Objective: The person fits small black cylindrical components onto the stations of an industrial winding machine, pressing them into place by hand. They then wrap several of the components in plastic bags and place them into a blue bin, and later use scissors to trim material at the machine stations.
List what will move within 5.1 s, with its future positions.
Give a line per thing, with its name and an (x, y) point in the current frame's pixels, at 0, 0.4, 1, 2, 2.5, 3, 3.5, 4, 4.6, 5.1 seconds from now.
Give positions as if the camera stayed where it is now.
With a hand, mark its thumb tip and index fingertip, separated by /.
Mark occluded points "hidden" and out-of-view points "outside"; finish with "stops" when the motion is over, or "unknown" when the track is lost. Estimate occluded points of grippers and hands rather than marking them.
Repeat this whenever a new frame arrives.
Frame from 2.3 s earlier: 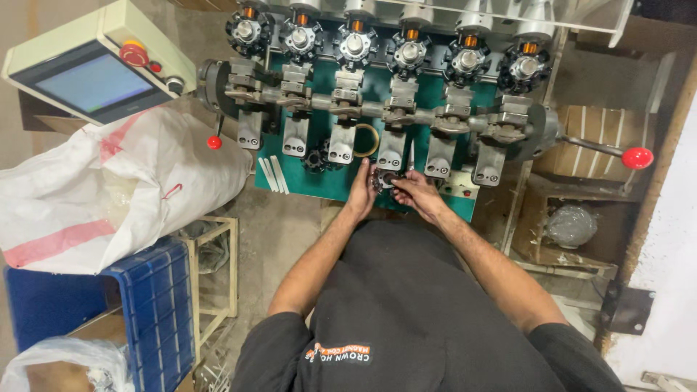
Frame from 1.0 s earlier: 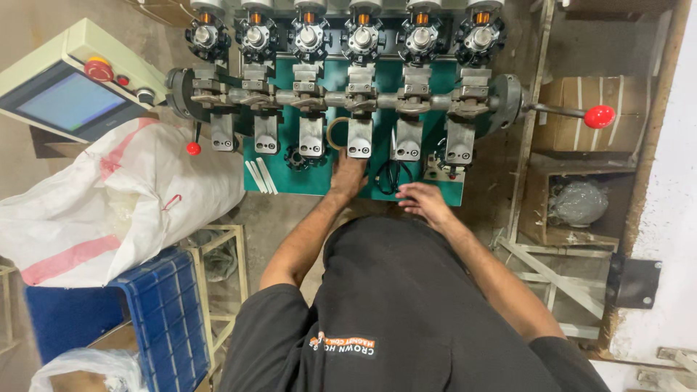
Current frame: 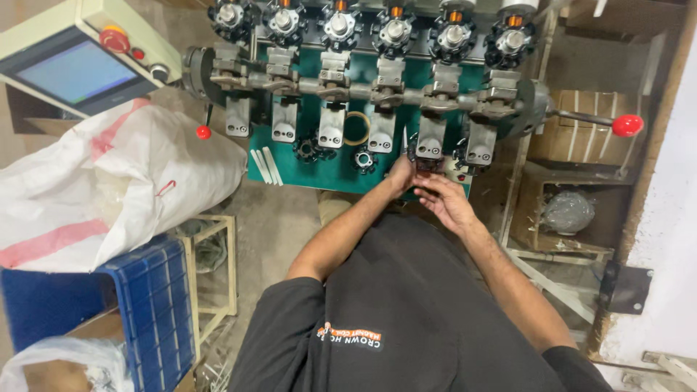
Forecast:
black stator core: (364, 160) (357, 157) (381, 150) stops
black stator core: hidden hidden hidden hidden hidden hidden (295, 150) (284, 144) (284, 137) (285, 134)
left hand: (427, 159)/(438, 159) (372, 171)/(378, 141) (358, 122)/(389, 122) (354, 139)/(348, 139) (336, 116)/(367, 119) (372, 174)/(376, 170) (350, 174)/(349, 137) (279, 121)/(315, 122) (307, 114)/(326, 123) (337, 170)/(342, 140)
right hand: (429, 184)/(423, 179) (403, 179)/(396, 182) (375, 154)/(374, 155) (347, 166)/(343, 167) (346, 154)/(344, 153) (371, 207)/(366, 205) (349, 169)/(347, 172) (309, 151)/(307, 152) (321, 177)/(317, 172) (340, 174)/(342, 173)

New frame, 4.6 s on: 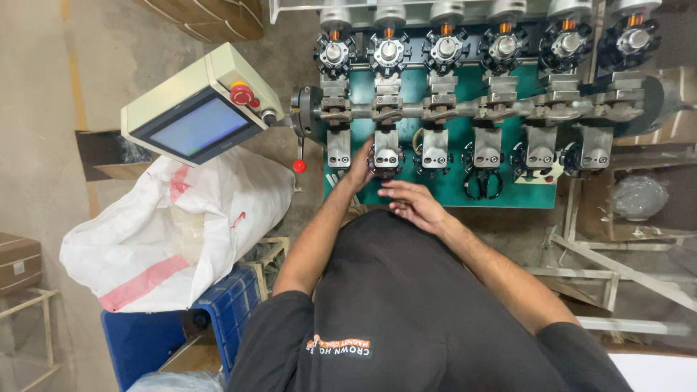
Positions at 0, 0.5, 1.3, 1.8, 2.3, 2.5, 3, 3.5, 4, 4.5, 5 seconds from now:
black stator core: hidden (385, 175) (338, 164) stops
short lever with red knob: (300, 161) (300, 161) (300, 161) (300, 161) (296, 143) (296, 144) (291, 140) (289, 139) (290, 140) (288, 144) (295, 150)
left hand: (375, 132)/(390, 138) (404, 183)/(405, 153) (336, 129)/(370, 132) (329, 136)/(350, 135) (296, 114)/(297, 116) (294, 123)/(291, 120) (288, 118)/(282, 123) (281, 123)/(277, 118) (280, 125)/(276, 119) (281, 130)/(277, 124) (276, 127)/(279, 142)
right hand: (394, 192)/(388, 188) (408, 187)/(407, 185) (350, 168)/(346, 169) (452, 148)/(443, 142) outside (676, 92)/outside (669, 98)/outside (684, 95)/outside (683, 97)/outside (691, 101)/outside (696, 112)/outside

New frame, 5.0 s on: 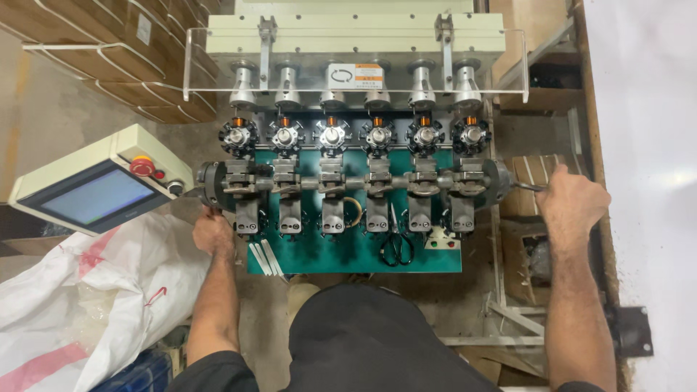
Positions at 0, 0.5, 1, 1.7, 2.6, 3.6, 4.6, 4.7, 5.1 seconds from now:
roll of masking tape: (347, 212) (347, 212) (347, 212) (347, 212) (296, 266) (302, 299) (296, 299) (292, 298) (314, 312)
metal six-clamp rotating fixture: (354, 183) (351, 187) (351, 181) (369, 189) stops
left hand: (207, 200)/(211, 215) (198, 217)/(209, 213) (195, 212)/(205, 205) (198, 208)/(212, 201) (291, 253)/(298, 252) (304, 240)/(303, 223) (309, 245)/(298, 231) (308, 243)/(295, 227) (314, 268)/(298, 253)
right hand: (548, 188)/(561, 185) (491, 196)/(498, 189) (471, 196)/(476, 187) (365, 230)/(365, 220) (293, 275)/(296, 269) (306, 270)/(303, 271) (298, 271)/(297, 272) (295, 269)/(292, 270) (318, 285)/(316, 285)

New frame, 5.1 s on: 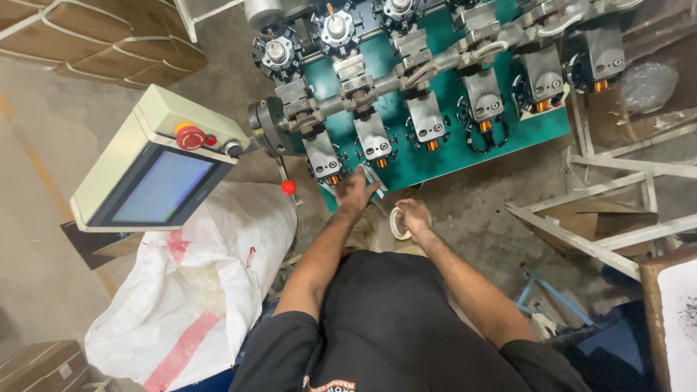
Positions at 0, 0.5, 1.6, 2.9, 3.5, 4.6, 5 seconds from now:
roll of masking tape: (400, 223) (384, 207) (383, 220) (372, 221) (374, 213) (430, 185) (421, 149)
left hand: (385, 181)/(362, 171) (392, 201)/(387, 201) (363, 163)/(353, 156) (359, 164)/(352, 156) (387, 204)/(381, 207) (372, 193)/(357, 181) (303, 194)/(300, 206)
right hand: (395, 197)/(392, 197) (386, 201)/(376, 186) (372, 194)/(372, 193) (363, 191)/(366, 194) (374, 207)/(367, 193) (411, 183)/(408, 162) (473, 126)/(486, 115)

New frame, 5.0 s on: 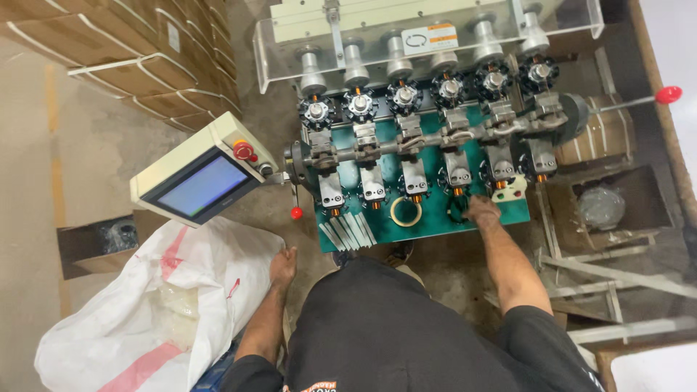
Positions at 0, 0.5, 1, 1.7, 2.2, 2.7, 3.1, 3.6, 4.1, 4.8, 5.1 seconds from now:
black-handled scissors: (461, 205) (456, 246) (598, 144) (567, 109) (575, 116) (564, 115) (518, 120) (543, 128) (528, 121) (485, 136) (502, 136)
left hand: (299, 240)/(293, 252) (366, 236)/(360, 240) (498, 176)/(494, 174) (501, 97)/(495, 99) (482, 94)/(480, 93) (471, 108)/(464, 106) (448, 97)/(447, 97) (434, 126)/(437, 121) (406, 116)/(393, 120) (415, 98)/(416, 97) (410, 124)/(414, 120)
right hand: (453, 208)/(464, 201) (447, 254)/(454, 258) (587, 170)/(606, 160) (553, 132)/(561, 122) (561, 139)/(564, 131) (547, 142)/(547, 129) (499, 143)/(502, 136) (519, 150)/(519, 143) (502, 151)/(502, 140) (478, 155)/(486, 148) (496, 154)/(497, 147)

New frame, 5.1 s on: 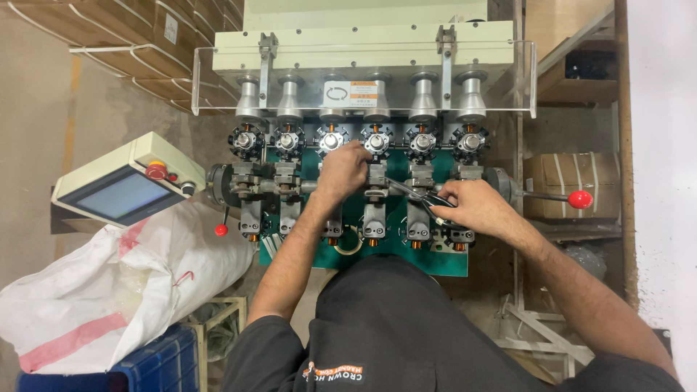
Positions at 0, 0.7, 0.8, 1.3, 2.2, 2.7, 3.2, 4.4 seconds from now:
black-handled scissors: (426, 199) (362, 182) (366, 184) (391, 187) (350, 196) (309, 179) (310, 193) (410, 244)
left hand: (363, 160)/(368, 157) (337, 141)/(337, 141) (336, 131)/(338, 130) (324, 165)/(329, 156) (299, 157)/(301, 153) (266, 150)/(261, 151) (263, 132)/(264, 131) outside
right hand: (434, 210)/(443, 201) (368, 192)/(382, 183) (374, 195)/(389, 187) (395, 195)/(409, 188) (353, 207)/(368, 200) (313, 190)/(330, 174) (314, 203)/(332, 193) (401, 241)/(413, 245)

